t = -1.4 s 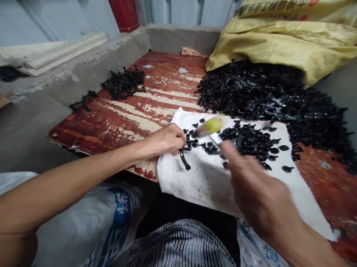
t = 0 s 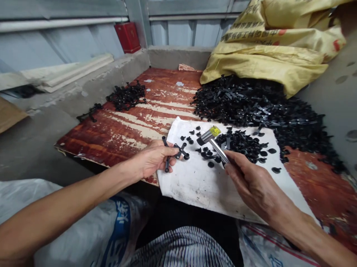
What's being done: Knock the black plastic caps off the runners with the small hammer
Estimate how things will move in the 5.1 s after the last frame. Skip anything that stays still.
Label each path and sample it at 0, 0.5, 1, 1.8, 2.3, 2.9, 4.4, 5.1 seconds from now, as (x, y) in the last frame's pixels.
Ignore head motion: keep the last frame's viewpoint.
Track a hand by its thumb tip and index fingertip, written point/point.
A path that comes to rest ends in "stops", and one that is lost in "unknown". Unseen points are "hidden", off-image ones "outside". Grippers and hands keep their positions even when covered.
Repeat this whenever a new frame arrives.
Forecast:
small hammer with yellow and black tips: (224, 156) (225, 174) (227, 178) (238, 184) (236, 184) (223, 170) hidden (243, 177)
black cross-shaped plastic runner: (175, 152) (174, 155) (180, 155) (187, 158) (187, 158) (188, 158) (187, 159) (185, 154)
left hand: (180, 152)/(176, 150) (179, 154)/(178, 149) (186, 151)/(181, 150) (191, 155)/(186, 153) (191, 155)/(187, 152) (193, 155)/(188, 152) (189, 160)/(187, 155) (190, 146)/(183, 152)
right hand: (226, 165)/(218, 160) (231, 179)/(222, 173) (233, 189)/(222, 179) (237, 191)/(230, 185) (237, 191)/(230, 184) (237, 193)/(224, 162) unknown

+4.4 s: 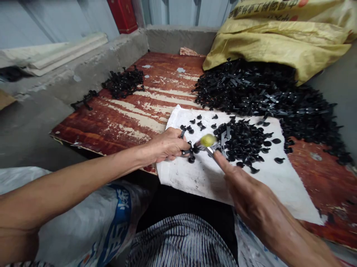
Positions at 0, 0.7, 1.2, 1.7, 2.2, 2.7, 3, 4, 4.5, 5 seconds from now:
small hammer with yellow and black tips: hidden (246, 167) (245, 166) (245, 166) (245, 166) (245, 165) (245, 165) (219, 140) (230, 132) (215, 138)
black cross-shaped plastic runner: (186, 148) (185, 143) (185, 144) (186, 146) (185, 144) stops
left hand: (189, 149)/(187, 144) (190, 135)/(182, 141) (189, 134)/(183, 142) (191, 137)/(192, 139) (190, 134)/(188, 139) (190, 135)/(186, 140) (189, 135)/(185, 141) (186, 135)/(179, 137) stops

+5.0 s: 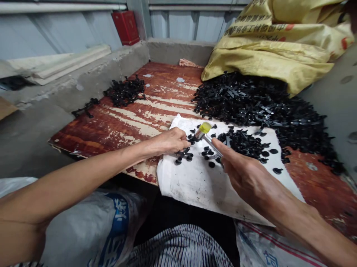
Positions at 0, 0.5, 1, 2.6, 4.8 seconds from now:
small hammer with yellow and black tips: (216, 150) (229, 154) (215, 160) (226, 164) (246, 165)
black cross-shaped plastic runner: (184, 153) (198, 152) (196, 152) (179, 142) (122, 82)
left hand: (188, 144)/(182, 147) (189, 143)/(181, 148) (193, 148)/(189, 160) (186, 140)/(175, 144) (135, 82)/(139, 81)
right hand: (224, 158)/(212, 137) (212, 152)/(218, 158) (203, 155)/(204, 160) (222, 164)/(215, 162) (241, 169)/(238, 158)

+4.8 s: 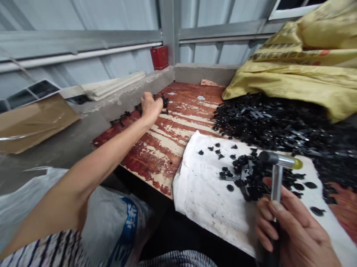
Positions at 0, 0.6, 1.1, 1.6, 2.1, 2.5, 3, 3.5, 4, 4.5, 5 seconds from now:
small hammer with yellow and black tips: (276, 197) (306, 206) (314, 213) (324, 218) (331, 222) (336, 223) (339, 226) (334, 230) (309, 228) (322, 227) (320, 227)
black cross-shaped plastic runner: hidden (252, 179) (252, 179) (254, 180) (257, 180) (256, 182) (256, 180) (269, 209) (275, 233) (227, 200) (231, 202)
left hand: (165, 101)/(168, 100) (227, 178)/(226, 178) (236, 172)/(234, 172) (250, 173)/(252, 169) (251, 175)/(253, 168) (249, 171)/(255, 167) (248, 173)/(253, 167) (255, 203)/(262, 206) (299, 243)/(283, 251) (233, 191)/(227, 201) (248, 197)/(229, 204)
right hand: (270, 200)/(266, 186) (299, 204)/(291, 187) (307, 207)/(300, 195) (311, 209)/(305, 199) (319, 213)/(311, 203) (318, 214)/(315, 206) (320, 215)/(317, 207) (313, 212)/(303, 201) (281, 218)/(284, 216) (295, 211)/(296, 211) (292, 211)/(295, 212)

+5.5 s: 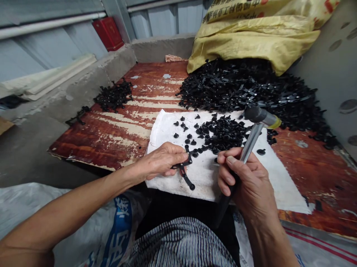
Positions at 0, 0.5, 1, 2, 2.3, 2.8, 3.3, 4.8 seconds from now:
small hammer with yellow and black tips: (243, 160) (242, 160) (233, 158) (239, 158) (236, 161) (217, 166) (204, 158) (221, 157)
black cross-shaped plastic runner: (184, 165) (185, 165) (182, 162) (182, 164) (181, 162) (189, 177) (179, 151) (177, 141)
left hand: (199, 156)/(186, 168) (192, 157)/(184, 165) (189, 156)/(181, 162) (188, 156)/(181, 163) (186, 157)/(180, 162) (195, 174)/(184, 179) (182, 149)/(177, 148) (177, 140)/(173, 140)
right hand: (226, 156)/(229, 156) (225, 157)/(228, 156) (220, 156)/(217, 154) (230, 198)/(233, 155) (233, 177)/(224, 140) (203, 166)/(208, 170) (191, 156)/(194, 161) (208, 154)/(209, 160)

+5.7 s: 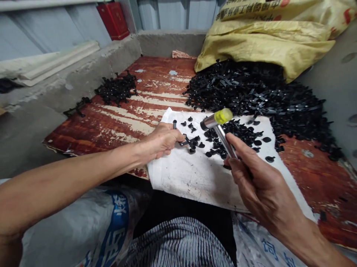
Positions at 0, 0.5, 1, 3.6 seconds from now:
small hammer with yellow and black tips: (231, 153) (255, 147) hidden (197, 138)
black cross-shaped plastic runner: (184, 140) (184, 141) (183, 141) (173, 146)
left hand: (185, 139)/(180, 137) (186, 140)/(181, 137) (184, 140)/(181, 138) (177, 140)/(171, 146)
right hand: (231, 164)/(224, 135) (237, 165)/(239, 124) unknown

